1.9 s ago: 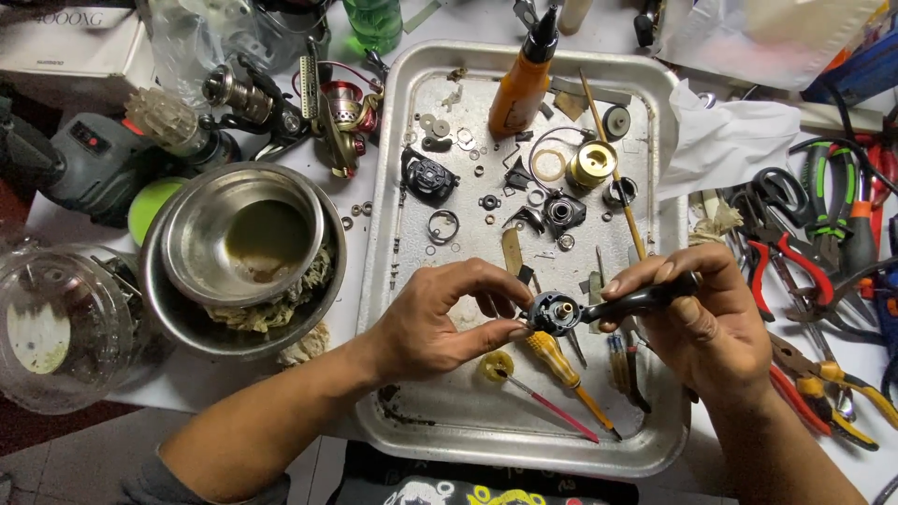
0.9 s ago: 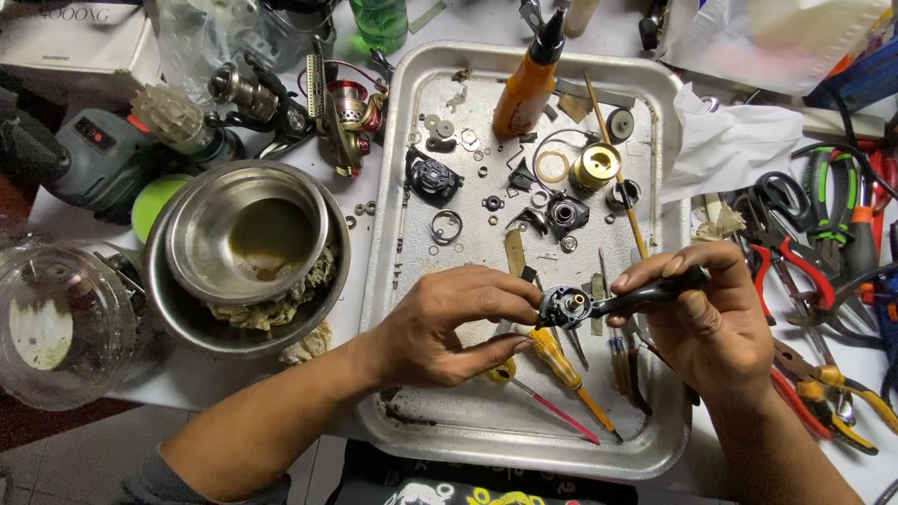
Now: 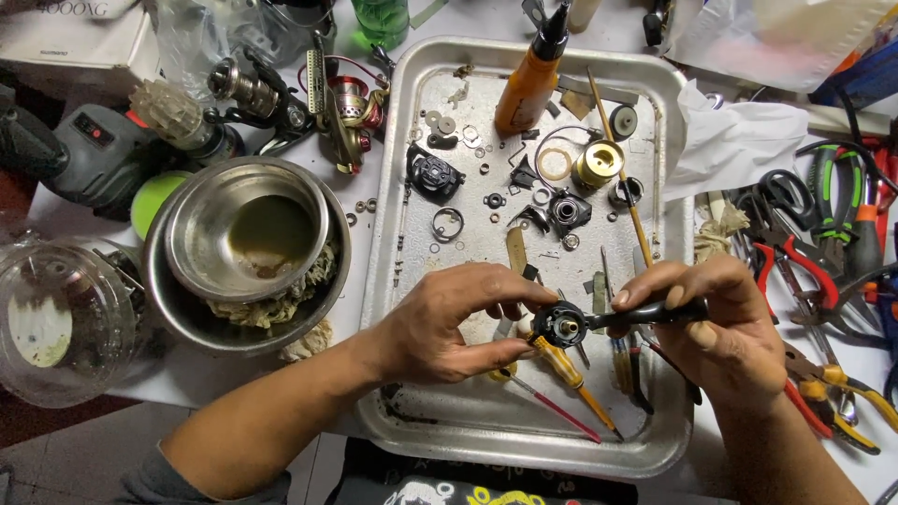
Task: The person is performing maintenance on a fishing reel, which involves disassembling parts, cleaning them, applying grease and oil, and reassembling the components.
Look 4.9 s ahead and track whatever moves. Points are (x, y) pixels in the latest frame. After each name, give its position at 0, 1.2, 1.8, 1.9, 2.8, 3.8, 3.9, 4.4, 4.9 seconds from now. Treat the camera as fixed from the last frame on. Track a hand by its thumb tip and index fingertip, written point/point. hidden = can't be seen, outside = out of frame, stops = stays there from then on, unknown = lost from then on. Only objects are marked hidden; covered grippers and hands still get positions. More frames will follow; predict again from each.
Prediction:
black fishing reel body: (567, 324) (569, 323) (571, 320) (567, 324) (555, 336) (552, 342) (552, 341) (552, 304) (554, 302)
left hand: (528, 351)/(548, 299) (530, 336)/(529, 325) (521, 330)/(545, 283) (529, 347)/(562, 290) (519, 349)/(534, 316) (511, 345)/(520, 324) (512, 348)/(520, 324) (512, 324)/(541, 276) (519, 318)/(552, 279)
right hand: (698, 334)/(683, 304) (694, 308)/(674, 286) (683, 293)/(662, 276) (676, 291)/(652, 278) (619, 298)/(601, 296) (616, 294)/(597, 294) (613, 297)/(592, 297) (631, 284)/(628, 271) (649, 298)/(660, 275)

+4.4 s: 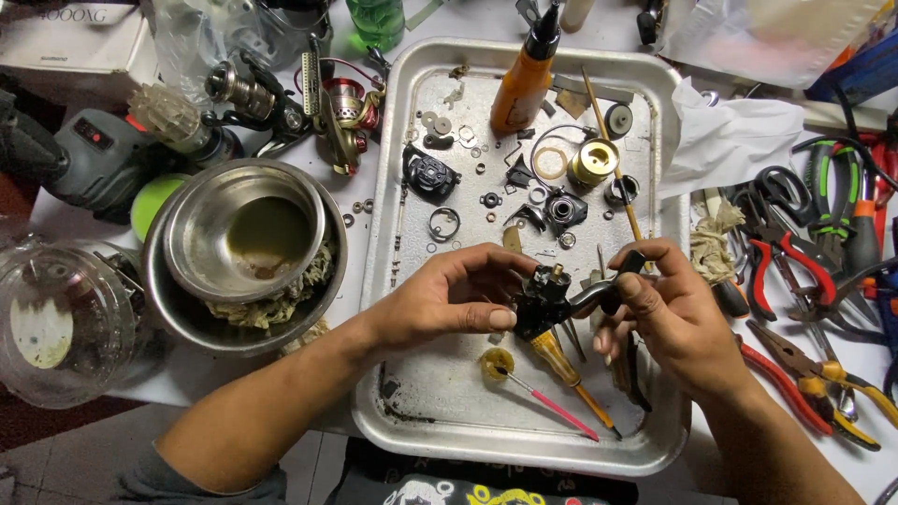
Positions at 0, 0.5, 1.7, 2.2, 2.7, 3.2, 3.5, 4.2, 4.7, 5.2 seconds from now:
black fishing reel body: (547, 302) (549, 299) (547, 366) (502, 267) (502, 264) (506, 275) (509, 278) (453, 224) (454, 230) (448, 212)
crumpled beige rag: (713, 233) (713, 233) (713, 233) (713, 233) (726, 256) (730, 258) (727, 257) stops
left hand: (507, 321)/(536, 274) (514, 315)/(547, 277) (532, 390)/(573, 351) (511, 305)/(511, 233) (507, 299)/(509, 225) (512, 311)/(517, 239) (513, 317)/(519, 249) (476, 265)/(464, 195) (474, 270)/(455, 201) (471, 251)/(448, 182)
right hand: (626, 281)/(623, 268) (643, 294)/(654, 272) (608, 339)/(613, 289) (772, 216)/(785, 207) (710, 268)/(702, 235) (754, 258)/(738, 241) (747, 242)/(752, 218) (740, 221)/(747, 200) (712, 226)/(718, 203) (709, 234)/(691, 214)

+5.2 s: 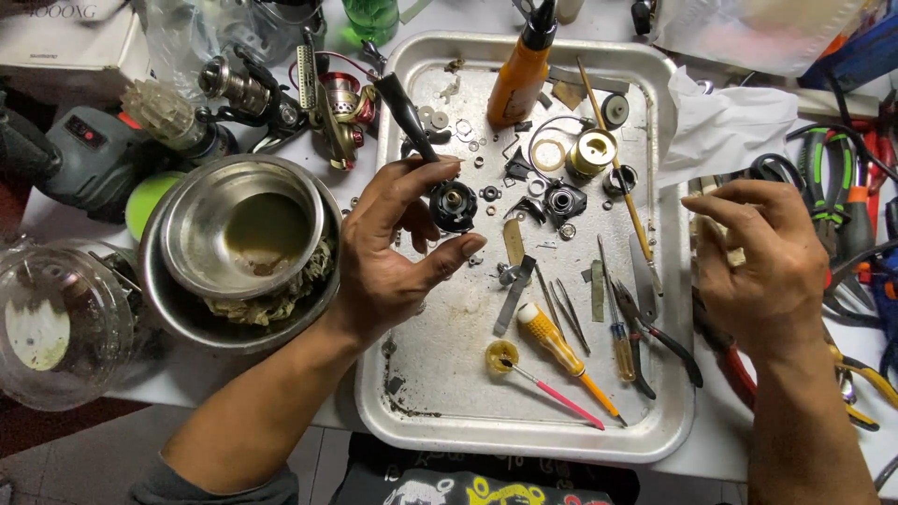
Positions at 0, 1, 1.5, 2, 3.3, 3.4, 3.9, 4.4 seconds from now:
black fishing reel body: (450, 201) (457, 208) (469, 228) (471, 271) (458, 264) (464, 272) (488, 291) (483, 265)
small silver ball bearing: (536, 187) (552, 194) (561, 198) (563, 295) (502, 280) (511, 280) (602, 260) (639, 244)
left hand: (475, 239)/(450, 170) (483, 246)/(460, 176) (488, 268)/(479, 205) (507, 308)/(503, 262) (498, 284)/(490, 277) (504, 296)/(499, 284) (507, 329)/(512, 278) (500, 304)/(482, 248)
right hand: (709, 220)/(690, 200) (535, 179)/(555, 176) (541, 207)/(545, 180) (564, 311)/(562, 277) (521, 327)/(512, 287) (519, 322)/(524, 275) (583, 276)/(606, 240) (619, 260)/(640, 221)

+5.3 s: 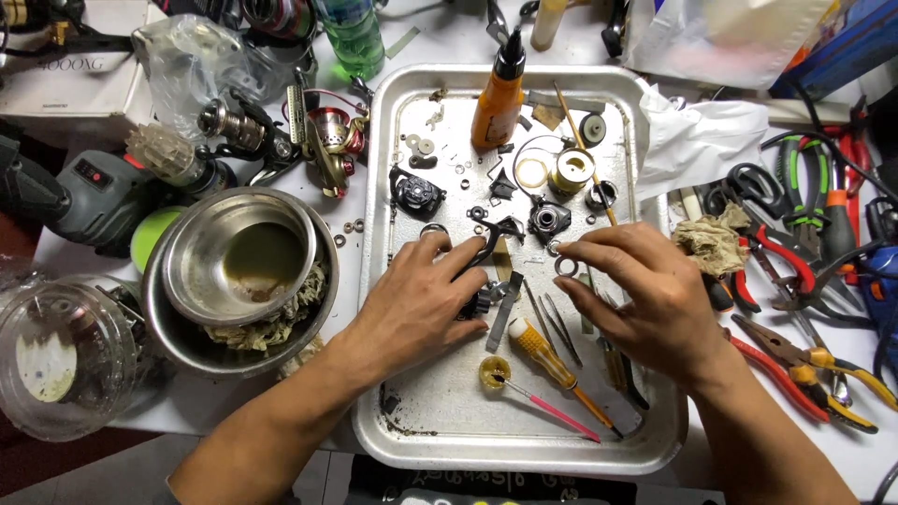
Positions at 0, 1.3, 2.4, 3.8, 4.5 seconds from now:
black fishing reel body: (477, 290) (475, 260) stops
small silver ball bearing: (565, 265) (488, 288) (478, 283) (500, 301) (511, 310)
pink-handled brush: (549, 410) (549, 410) (547, 397) (653, 314) (654, 319)
left hand: (483, 327)/(476, 279) (492, 303)/(483, 292) (491, 297)/(475, 285) (497, 315)/(500, 300) (505, 330)/(511, 309)
right hand: (559, 281)/(563, 250) (519, 351)/(540, 330) (542, 373)/(521, 386) (647, 316)/(625, 305) (651, 320)/(622, 310)

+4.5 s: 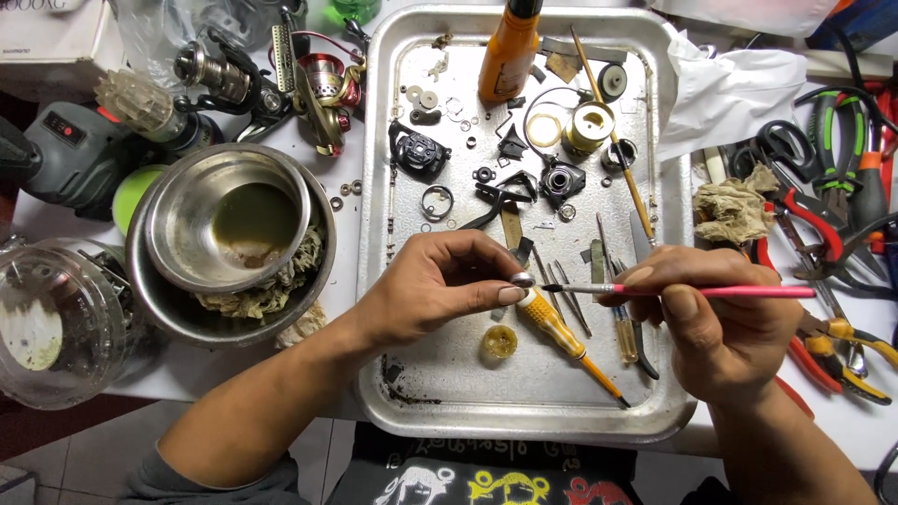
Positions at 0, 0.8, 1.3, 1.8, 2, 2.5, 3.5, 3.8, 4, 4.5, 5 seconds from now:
small silver ball bearing: (522, 279) (515, 274) (520, 286) (519, 290) (520, 288) (527, 303) (520, 322) stops
pink-handled brush: (681, 290) (617, 365) (604, 377) (596, 383) (602, 390) (625, 370) (655, 340) (660, 336) (655, 336) (668, 365) (664, 340)
left hand: (515, 300)/(522, 278) (513, 292)/(519, 264) (516, 298)/(526, 277) (516, 312)/(523, 277) (520, 311)/(521, 274) (538, 332)/(540, 294) (511, 336)/(520, 304) (509, 335)/(520, 302) (513, 344)/(524, 308) (525, 349)/(539, 323) (521, 347)/(535, 297)
right hand: (677, 291)/(644, 280) (587, 360)/(591, 330) (569, 374)/(575, 345) (564, 380)/(574, 346) (569, 397)/(580, 358) (582, 364)/(594, 330) (641, 350)/(604, 323) (662, 345)/(618, 319) (646, 340)/(604, 328) (649, 373)/(614, 347) (665, 345)/(622, 322)

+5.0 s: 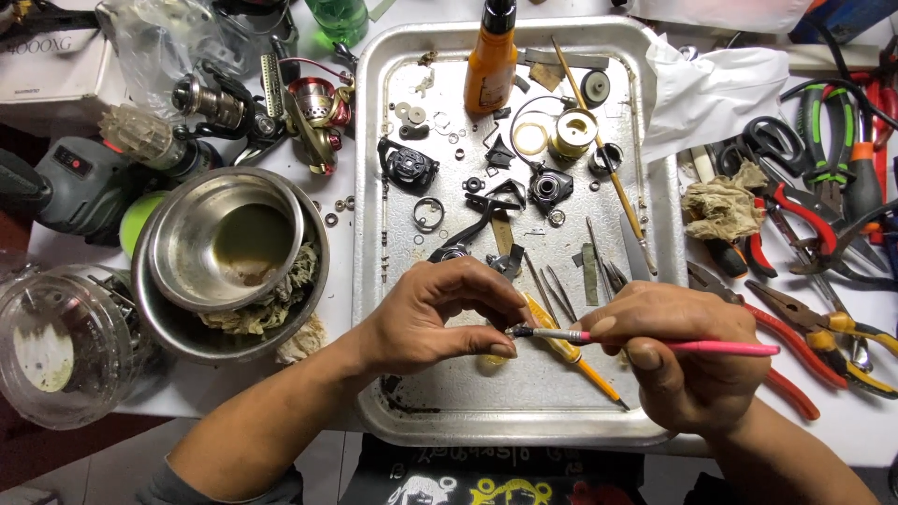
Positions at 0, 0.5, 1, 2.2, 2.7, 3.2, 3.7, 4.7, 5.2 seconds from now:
small silver ball bearing: (511, 332) (506, 328) (506, 320) (498, 310) (497, 301) (499, 301) (511, 307) (498, 292) (497, 279)
pink-handled brush: (643, 341) (659, 343) (639, 351) (626, 371) (644, 370) (604, 379) (598, 313) (605, 322) (590, 357)
left hand: (508, 353)/(520, 303) (507, 345)/(508, 318) (508, 330)/(509, 311) (501, 325)/(493, 303) (490, 314)/(491, 296) (492, 308)/(491, 297) (504, 320)/(503, 307) (495, 309)/(500, 297) (486, 288)/(487, 302)
right hand: (643, 346)/(603, 325) (656, 348)/(609, 329) (635, 361)/(601, 335) (626, 387)/(591, 347) (648, 390)/(611, 348) (587, 388)/(561, 347) (574, 338)/(568, 304) (586, 328)/(566, 305) (565, 357)/(552, 329)

